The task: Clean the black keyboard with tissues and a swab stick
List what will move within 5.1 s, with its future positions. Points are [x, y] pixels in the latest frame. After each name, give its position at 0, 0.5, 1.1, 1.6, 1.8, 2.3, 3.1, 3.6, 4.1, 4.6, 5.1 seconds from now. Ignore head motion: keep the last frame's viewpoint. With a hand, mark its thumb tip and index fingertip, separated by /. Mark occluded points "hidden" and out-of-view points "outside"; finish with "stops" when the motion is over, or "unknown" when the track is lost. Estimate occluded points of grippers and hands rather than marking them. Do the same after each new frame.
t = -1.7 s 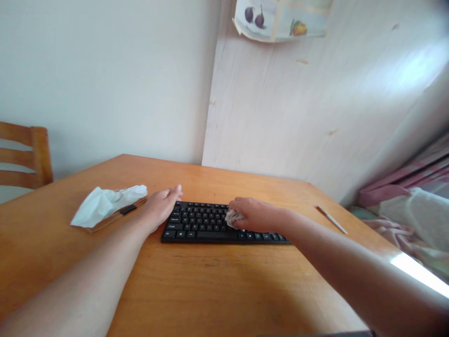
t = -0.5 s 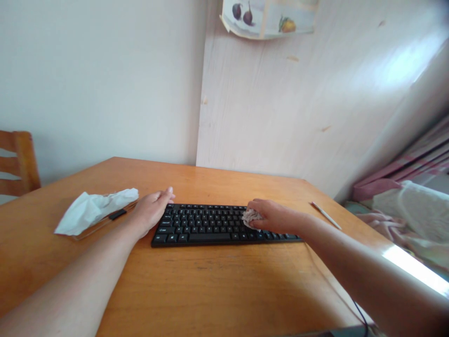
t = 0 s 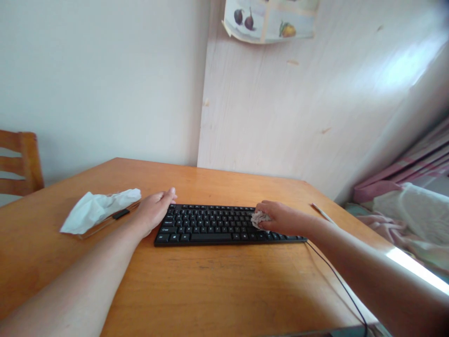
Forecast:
small crumpled tissue wad: [260, 220] [239, 219] [168, 236] [176, 239] [181, 240] [204, 240] [230, 239] [241, 238] [253, 237] [264, 217] [261, 212]
left hand: [175, 189]/[177, 200] [176, 190]/[179, 202] [179, 191]/[179, 204] [179, 192]/[177, 206] [179, 193]/[177, 207] [180, 195]/[174, 208] [180, 197]/[179, 203] [181, 197]/[179, 201] [179, 198]/[177, 200] [175, 191]/[173, 186] [258, 221]/[244, 200]
right hand: [262, 226]/[260, 221] [241, 225]/[240, 222] [170, 240]/[172, 236] [178, 243]/[182, 240] [186, 243]/[187, 241] [207, 244]/[209, 243] [234, 243]/[234, 244] [245, 243]/[244, 243] [259, 242]/[257, 240] [263, 221]/[264, 220] [260, 216]/[261, 214]

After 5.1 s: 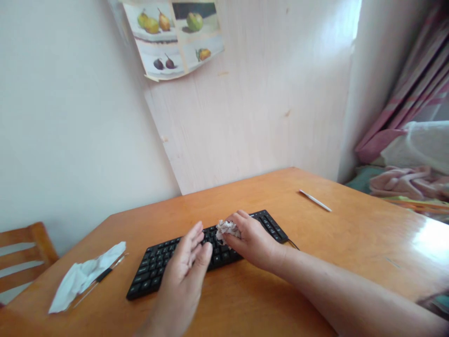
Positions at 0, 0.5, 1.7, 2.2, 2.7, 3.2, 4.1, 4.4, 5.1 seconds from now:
small crumpled tissue wad: [226, 230] [219, 215] [214, 227] [218, 232] [221, 247] [219, 252] [226, 230] [232, 240] [226, 241]
left hand: [209, 248]/[202, 226] [223, 217]/[222, 209] [219, 226]/[220, 229] [216, 236]/[221, 238] [217, 254]/[224, 254] [220, 252]/[228, 255] [224, 234]/[229, 236] [228, 246]/[235, 248] [226, 244]/[235, 244]
right hand: [225, 235]/[226, 232] [228, 243]/[216, 221] [259, 207]/[259, 209] stops

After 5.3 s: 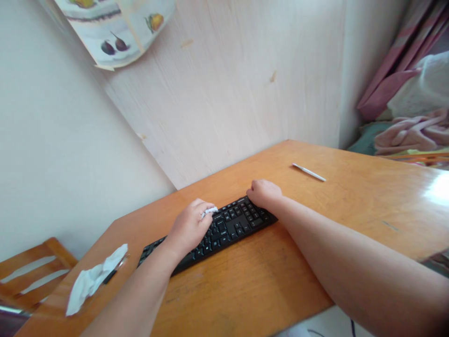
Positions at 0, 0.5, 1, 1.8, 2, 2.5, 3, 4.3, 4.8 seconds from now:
small crumpled tissue wad: [210, 212] [220, 210] [224, 221] [229, 234] [232, 250] [218, 208] [224, 205] [229, 209] [230, 219]
left hand: [211, 214]/[218, 211] [217, 214]/[223, 214] [220, 224]/[222, 227] [223, 246]/[230, 245] [223, 256]/[234, 257] [217, 211]/[223, 209] [221, 209]/[228, 208] [224, 220]/[228, 222] [225, 230]/[230, 232]

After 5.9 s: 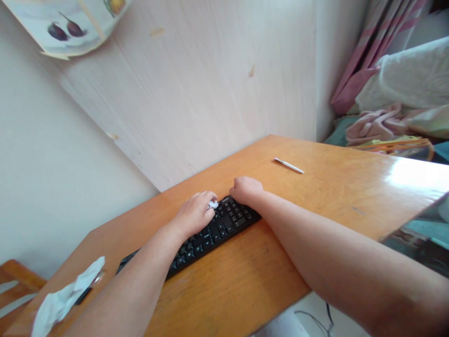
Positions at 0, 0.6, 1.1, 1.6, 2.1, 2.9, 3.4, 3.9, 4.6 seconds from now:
small crumpled tissue wad: [213, 204] [215, 207] [217, 214] [225, 225] [227, 234] [218, 200] [224, 209] [230, 222] [217, 199]
left hand: [210, 209]/[217, 203] [214, 210]/[217, 212] [215, 216]/[219, 218] [220, 228]/[223, 231] [221, 240]/[228, 242] [217, 203]/[222, 203] [221, 212]/[226, 215] [225, 227]/[232, 229] [217, 203]/[222, 200]

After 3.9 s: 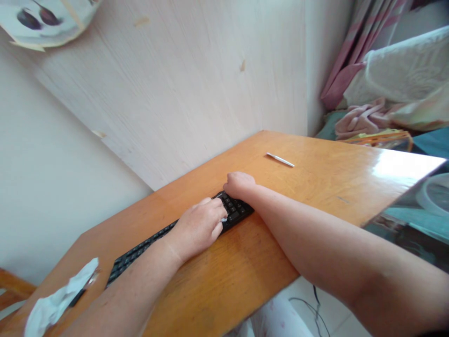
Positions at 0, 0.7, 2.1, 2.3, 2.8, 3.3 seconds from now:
small crumpled tissue wad: [224, 217] [211, 195] [225, 205] [225, 208] [231, 213] [222, 209]
left hand: [219, 222]/[225, 224] [210, 199]/[215, 196] [220, 208]/[227, 210] [220, 211]/[227, 210] [226, 216]/[232, 216] [220, 213]/[227, 208]

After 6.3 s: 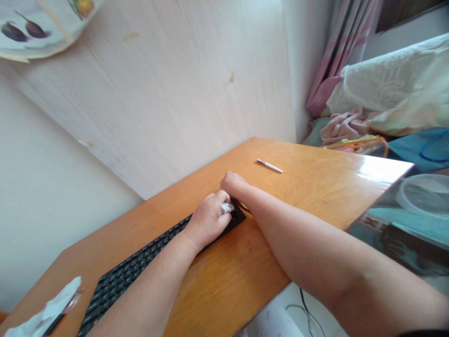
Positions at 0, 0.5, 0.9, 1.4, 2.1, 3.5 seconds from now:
small crumpled tissue wad: [226, 208] [240, 221] [237, 226] [216, 245] [160, 282] [94, 321]
left hand: [225, 213]/[229, 208] [239, 225]/[246, 219] [234, 231]/[238, 228] [212, 251]/[219, 246] [154, 295]/[168, 279] [93, 328]/[107, 308]

